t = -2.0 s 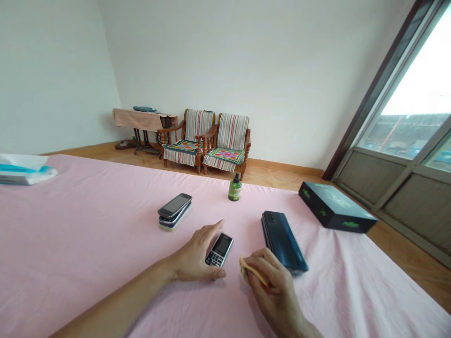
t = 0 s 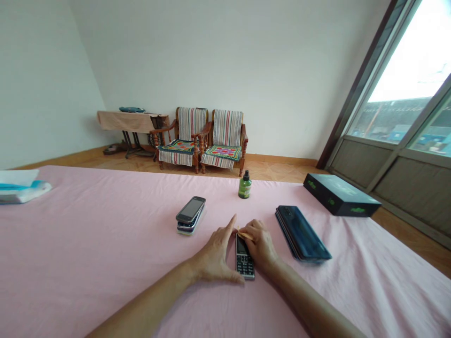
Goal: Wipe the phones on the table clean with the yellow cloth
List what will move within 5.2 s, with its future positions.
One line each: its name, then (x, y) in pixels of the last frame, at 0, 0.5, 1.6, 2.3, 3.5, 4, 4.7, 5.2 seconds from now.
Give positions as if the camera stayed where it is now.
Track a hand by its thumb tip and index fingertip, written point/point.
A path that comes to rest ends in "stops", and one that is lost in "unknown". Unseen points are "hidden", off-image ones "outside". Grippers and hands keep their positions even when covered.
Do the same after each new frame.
yellow cloth: (245, 236) (243, 244) (248, 279) (252, 282) (238, 259) (262, 241) (255, 234) (242, 236)
left hand: (244, 286)/(234, 214) (243, 286)/(235, 214) (246, 287)/(240, 221) (245, 287)/(242, 221) (245, 291)/(241, 220) (247, 290)/(238, 217) (248, 287)/(240, 225) (245, 289)/(236, 220)
right hand: (244, 233)/(236, 235) (243, 244)/(234, 247) (246, 280)/(238, 280) (252, 287)/(242, 289) (244, 261)/(234, 268) (259, 241)/(253, 243) (253, 231)/(249, 235) (242, 234)/(239, 244)

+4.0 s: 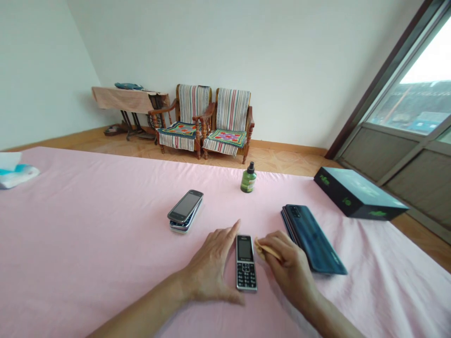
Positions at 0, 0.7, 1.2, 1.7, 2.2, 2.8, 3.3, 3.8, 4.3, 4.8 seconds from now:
yellow cloth: (265, 249) (258, 236) (242, 238) (251, 237) (253, 246) (258, 271) (271, 287) (242, 255) (246, 240) (237, 256)
left hand: (245, 302)/(239, 219) (246, 298)/(241, 227) (243, 299)/(236, 221) (244, 300)/(243, 236) (250, 299)/(244, 237) (250, 298)/(244, 237) (250, 301)/(244, 236) (246, 297)/(245, 237) (246, 298)/(237, 219) (246, 300)/(238, 218)
right hand: (262, 248)/(254, 250) (255, 233)/(250, 237) (242, 235)/(238, 247) (251, 232)/(247, 237) (253, 243)/(250, 257) (255, 270)/(251, 281) (261, 282)/(263, 300) (249, 262)/(240, 266) (247, 241)/(239, 243) (241, 260)/(231, 263)

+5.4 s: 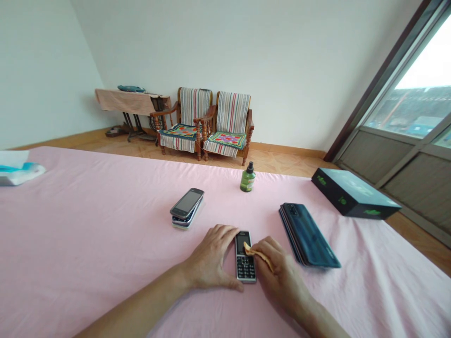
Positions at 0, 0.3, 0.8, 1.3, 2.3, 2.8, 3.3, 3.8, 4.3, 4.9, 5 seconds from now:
yellow cloth: (256, 254) (249, 259) (250, 260) (245, 261) (248, 259) (240, 259) (242, 264) (255, 266) stops
right hand: (259, 256)/(250, 260) (256, 266)/(241, 261) (250, 262)/(244, 265) (247, 263)/(240, 266) (248, 259)/(245, 266) (244, 262)/(234, 263) (247, 267)/(238, 267) (283, 240)/(286, 227) (300, 240)/(324, 226) (306, 237)/(328, 227) (308, 235)/(329, 228)

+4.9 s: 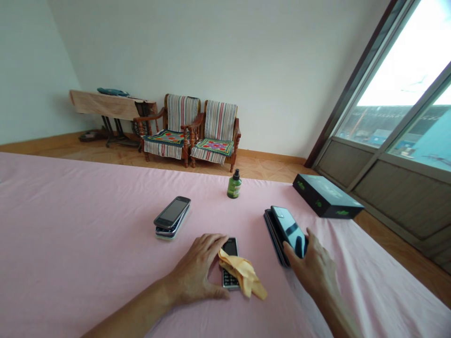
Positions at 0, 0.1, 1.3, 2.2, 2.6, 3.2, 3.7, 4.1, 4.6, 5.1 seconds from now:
large blue-backed smartphone: (291, 231) (293, 231) hidden (324, 227) (302, 236) (302, 236) (292, 237) (288, 235) stops
left hand: (231, 299)/(231, 239) (231, 298)/(231, 238) (230, 306)/(231, 238) (231, 306)/(231, 239) (231, 306)/(231, 239) (231, 307)/(231, 239) (231, 306)/(231, 239) (232, 305)/(231, 239) (235, 302)/(227, 229) (278, 218)/(265, 221)

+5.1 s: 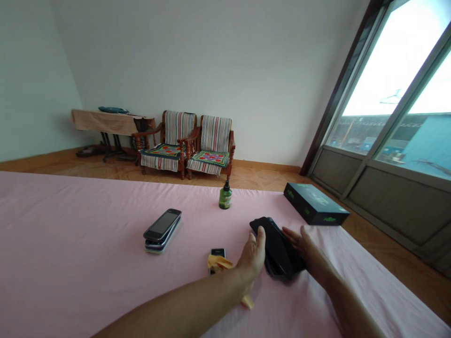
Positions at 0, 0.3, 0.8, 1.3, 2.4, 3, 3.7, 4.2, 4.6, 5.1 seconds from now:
black and silver keypad phone: (216, 267) (216, 267) (216, 267) (216, 267) (218, 276) (216, 275) (216, 276) (218, 273) stops
yellow cloth: (222, 266) (222, 266) (222, 266) (222, 266) (218, 266) (205, 248) (203, 249) (211, 248) stops
right hand: (301, 225)/(281, 229) (294, 230)/(278, 230) (294, 231)/(280, 231) (290, 230)/(276, 228) (228, 271)/(221, 254) (223, 249)/(219, 255) (218, 254)/(213, 262) (219, 267)/(210, 272) (217, 273)/(210, 282) (218, 266)/(211, 273)

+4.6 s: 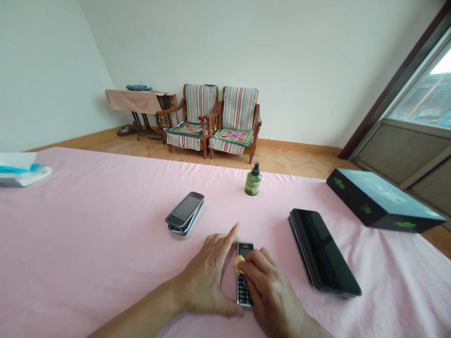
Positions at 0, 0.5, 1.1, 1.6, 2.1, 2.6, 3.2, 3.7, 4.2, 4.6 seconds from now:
yellow cloth: (240, 264) (242, 254) (238, 256) (249, 269) (246, 270) (242, 270) (238, 246) (250, 241) (237, 245) (260, 240)
right hand: (245, 272)/(236, 279) (246, 263)/(237, 269) (243, 264)/(233, 268) (256, 280)/(245, 289) (252, 280)/(245, 291) (248, 280)/(241, 293) (242, 249)/(235, 255) (257, 247)/(249, 257) (242, 247)/(234, 253) (264, 244)/(258, 253)

